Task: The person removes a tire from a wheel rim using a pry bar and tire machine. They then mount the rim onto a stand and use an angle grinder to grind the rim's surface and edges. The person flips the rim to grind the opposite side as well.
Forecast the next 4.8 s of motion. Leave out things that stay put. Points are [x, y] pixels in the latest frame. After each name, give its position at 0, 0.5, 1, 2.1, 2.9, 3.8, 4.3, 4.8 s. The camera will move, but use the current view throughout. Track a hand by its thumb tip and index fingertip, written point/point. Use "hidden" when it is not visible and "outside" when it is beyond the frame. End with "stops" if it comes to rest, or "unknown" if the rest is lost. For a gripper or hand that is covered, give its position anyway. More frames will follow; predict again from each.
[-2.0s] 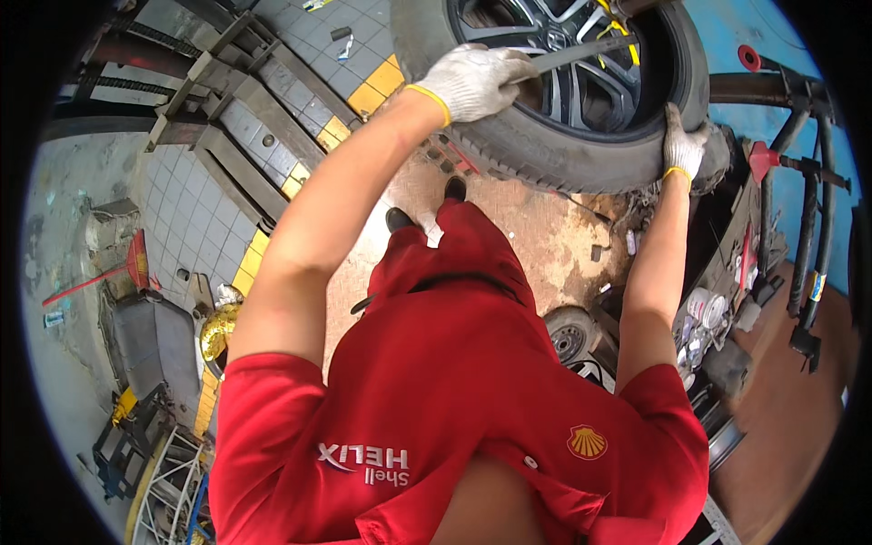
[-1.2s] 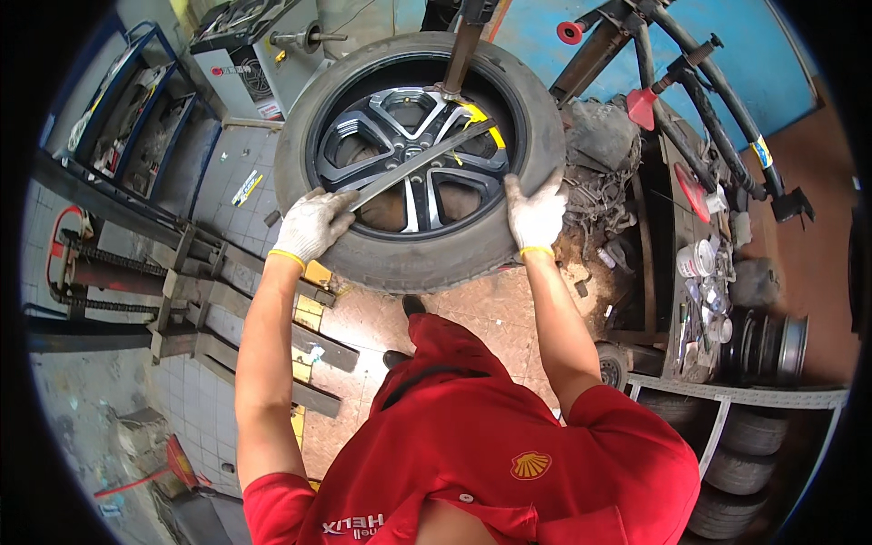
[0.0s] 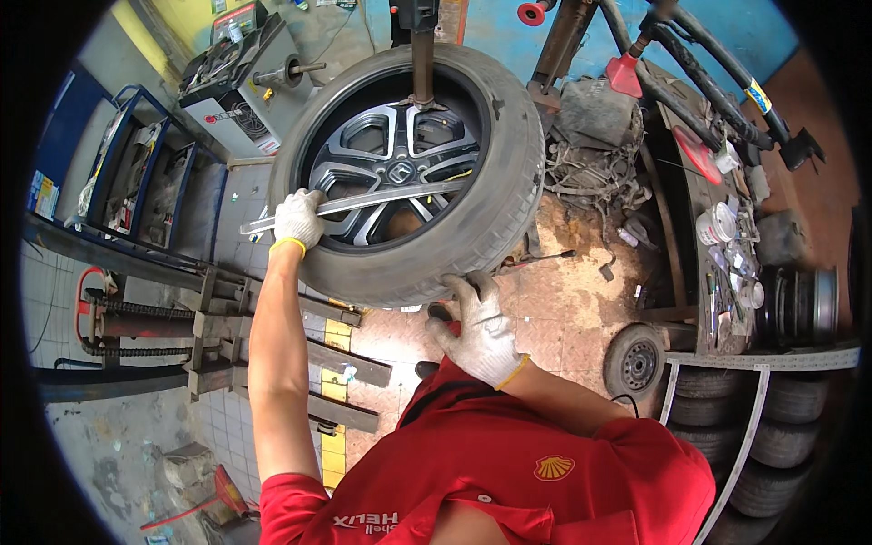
black rubber tire: [406, 173] [406, 172] [407, 171] [349, 177] [384, 164] [396, 145] [369, 122] [328, 135]
metal pry bar: [357, 203] [327, 206] [292, 210] [555, 223] [485, 319] [480, 294] [470, 307] [470, 307]
left hand: [314, 215]/[323, 203] [292, 209]/[303, 200] [263, 208]/[270, 200] [468, 323]/[438, 304] [353, 136]/[334, 126] [323, 141]/[321, 132] [352, 145]/[336, 131] [319, 169]/[292, 146]
right hand: [435, 322]/[452, 274] [439, 285]/[435, 254] [404, 313]/[387, 278] [386, 373]/[383, 356] [482, 328]/[487, 335] [473, 299]/[470, 303] [546, 122]/[542, 120] [344, 115]/[367, 115]

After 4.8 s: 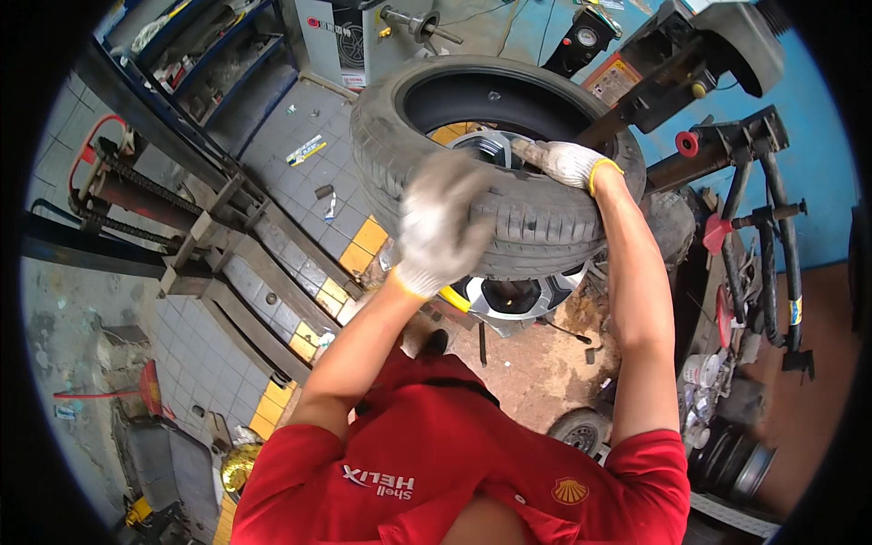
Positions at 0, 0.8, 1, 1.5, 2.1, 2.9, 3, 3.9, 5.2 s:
black rubber tire: [497, 163] [532, 195] [530, 206] [519, 210] [519, 205] [517, 187] [514, 188] [532, 196] [521, 215]
yellow plastic rim protector: [455, 298] [426, 272] [421, 268] [419, 270] [425, 260] [416, 258] [414, 259] [424, 272] [412, 250]
left hand: [487, 206]/[481, 169] [380, 212]/[402, 206] [396, 213]/[409, 209] [402, 221]/[396, 214] [423, 252]/[412, 248] [414, 250]/[411, 254] [413, 252]/[408, 255] [421, 266]/[406, 279] [454, 303]/[458, 300]
right hand: [512, 146]/[518, 149] [536, 239]/[543, 260] [595, 191]/[587, 228] [584, 195]/[583, 218] [588, 189]/[577, 166] [591, 178]/[579, 165] [590, 186]/[583, 169] [600, 200]/[594, 203] [538, 182]/[527, 209]

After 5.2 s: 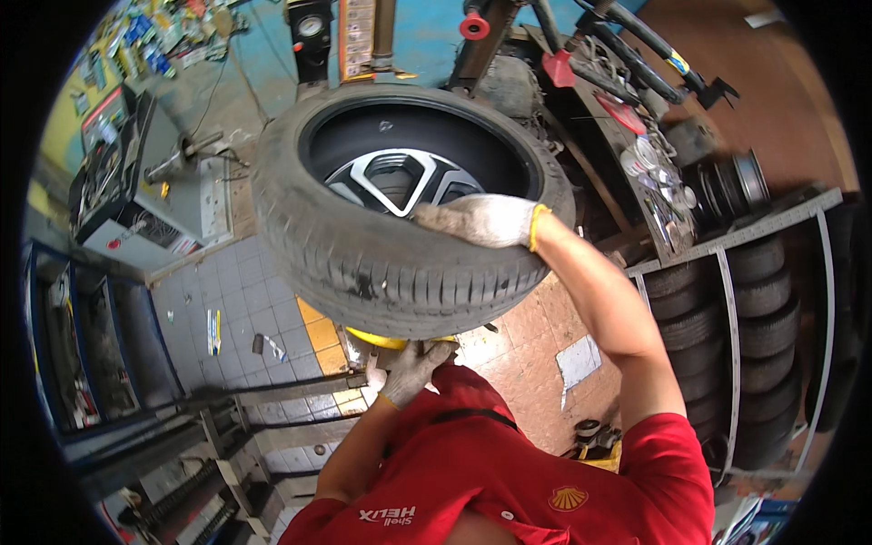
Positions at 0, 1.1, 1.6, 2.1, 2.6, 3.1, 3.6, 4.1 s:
black rubber tire: [411, 207] [660, 354] [560, 377] stops
yellow plastic rim protector: [376, 339] hidden [410, 340] [410, 340] [393, 350] [539, 396] [524, 349] [559, 325]
left hand: [446, 344]/[443, 333] [532, 406]/[516, 390] [519, 420]/[506, 404] [370, 336]/[375, 334] [344, 323]/[344, 323] [475, 379]/[473, 357] [468, 335]/[469, 325] [464, 312]/[460, 302]
right hand: [416, 217]/[424, 230] [622, 407]/[606, 403] [613, 432]/[612, 430] [509, 448]/[504, 455] [546, 408]/[542, 413] [547, 382]/[516, 384] [530, 376]/[522, 360] [553, 333]/[546, 339]

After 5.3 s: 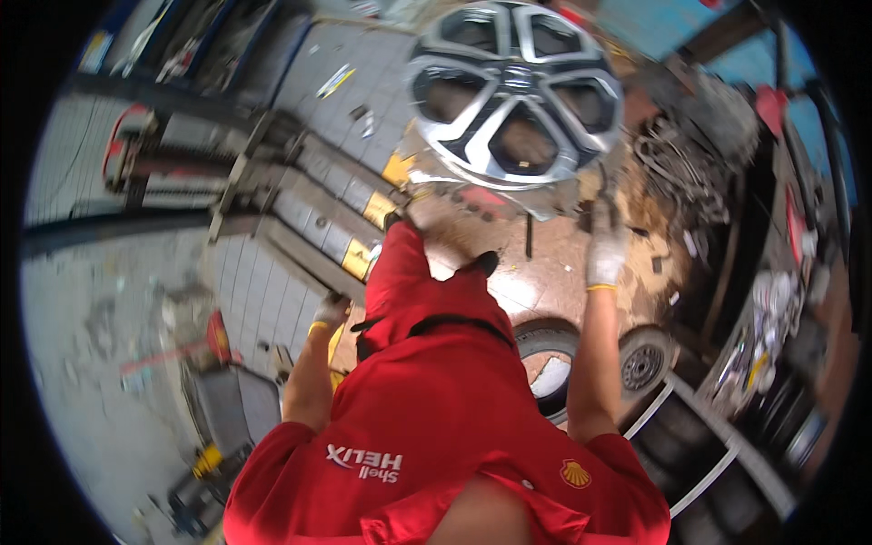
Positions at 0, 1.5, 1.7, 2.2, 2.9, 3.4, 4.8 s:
blue angle grinder: hidden [473, 82] [473, 82] [473, 82] [473, 82] [474, 77] outside
left hand: [360, 290]/[361, 293] [258, 187]/[263, 189] [278, 146]/[281, 150] [390, 33]/[389, 38] [454, 98]/[445, 96] [476, 96]/[473, 96] outside
right hand: [604, 210]/[608, 199] [513, 120]/[554, 145] [512, 131]/[550, 149] [480, 81]/[510, 96] [436, 101]/[452, 123] [451, 77]/[466, 97] outside

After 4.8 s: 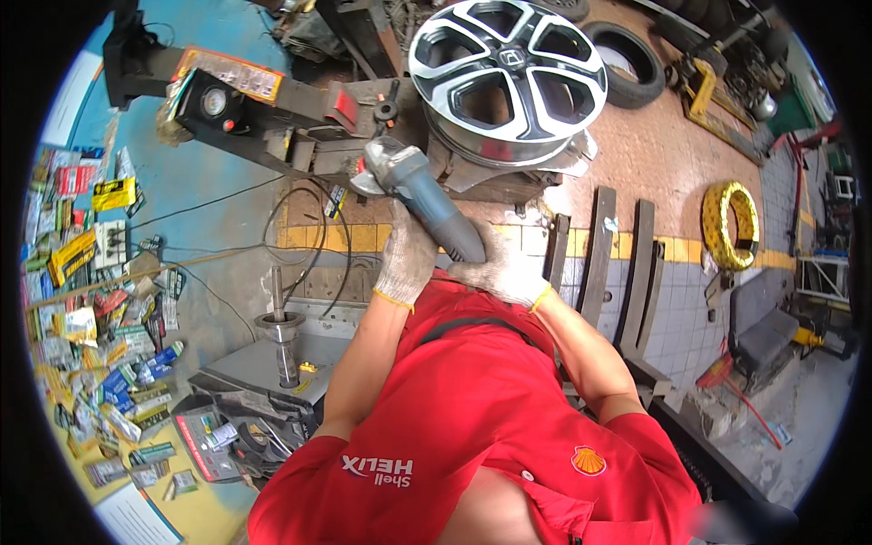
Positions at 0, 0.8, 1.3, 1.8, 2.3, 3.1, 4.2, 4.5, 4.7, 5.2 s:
blue angle grinder: [424, 198] [421, 167] [423, 144] [440, 146] [446, 148] [518, 179] [548, 191] [501, 173] [514, 176] [591, 176]
left hand: [400, 197]/[435, 192] [422, 186]/[452, 196] [446, 188]/[447, 194] [459, 191]/[458, 200] [469, 191]/[471, 201] [525, 216]/[524, 223] [552, 221]/[552, 224] [502, 203]/[501, 208] [513, 202]/[511, 206] [592, 201]/[588, 206]
right hand: [453, 268]/[463, 224] [426, 235]/[460, 217] [416, 209]/[447, 204] [427, 210]/[456, 209] [436, 210]/[469, 216] [498, 238]/[527, 233] [533, 244]/[556, 231] [490, 229]/[508, 217] [503, 226]/[517, 217] [570, 224]/[589, 215]

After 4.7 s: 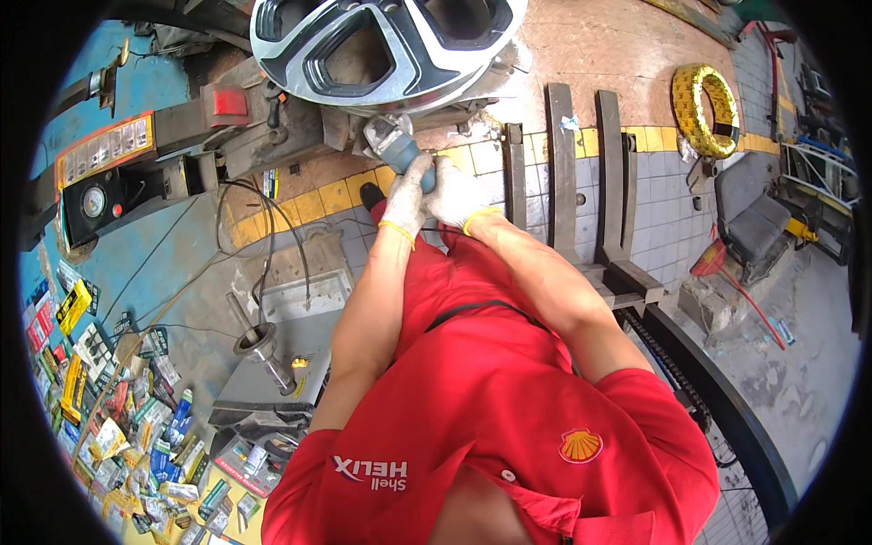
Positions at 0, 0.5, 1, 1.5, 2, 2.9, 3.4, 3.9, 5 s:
blue angle grinder: [399, 150] [500, 113] [464, 133] [520, 88] [509, 108] [520, 95] [525, 85] [523, 20] outside
left hand: [426, 155]/[427, 155] [525, 127]/[522, 129] [495, 142]/[496, 142] [545, 101]/[539, 108] [539, 118]/[533, 120] [550, 102]/[545, 103] [552, 87]/[550, 90] [541, 24]/[541, 30] outside
right hand: [421, 189]/[437, 169] [503, 162]/[527, 140] [484, 180]/[499, 145] [525, 135]/[549, 119] [527, 152]/[544, 129] [543, 136]/[554, 114] [560, 123]/[563, 100] [564, 52]/[561, 37] [568, 10]/outside

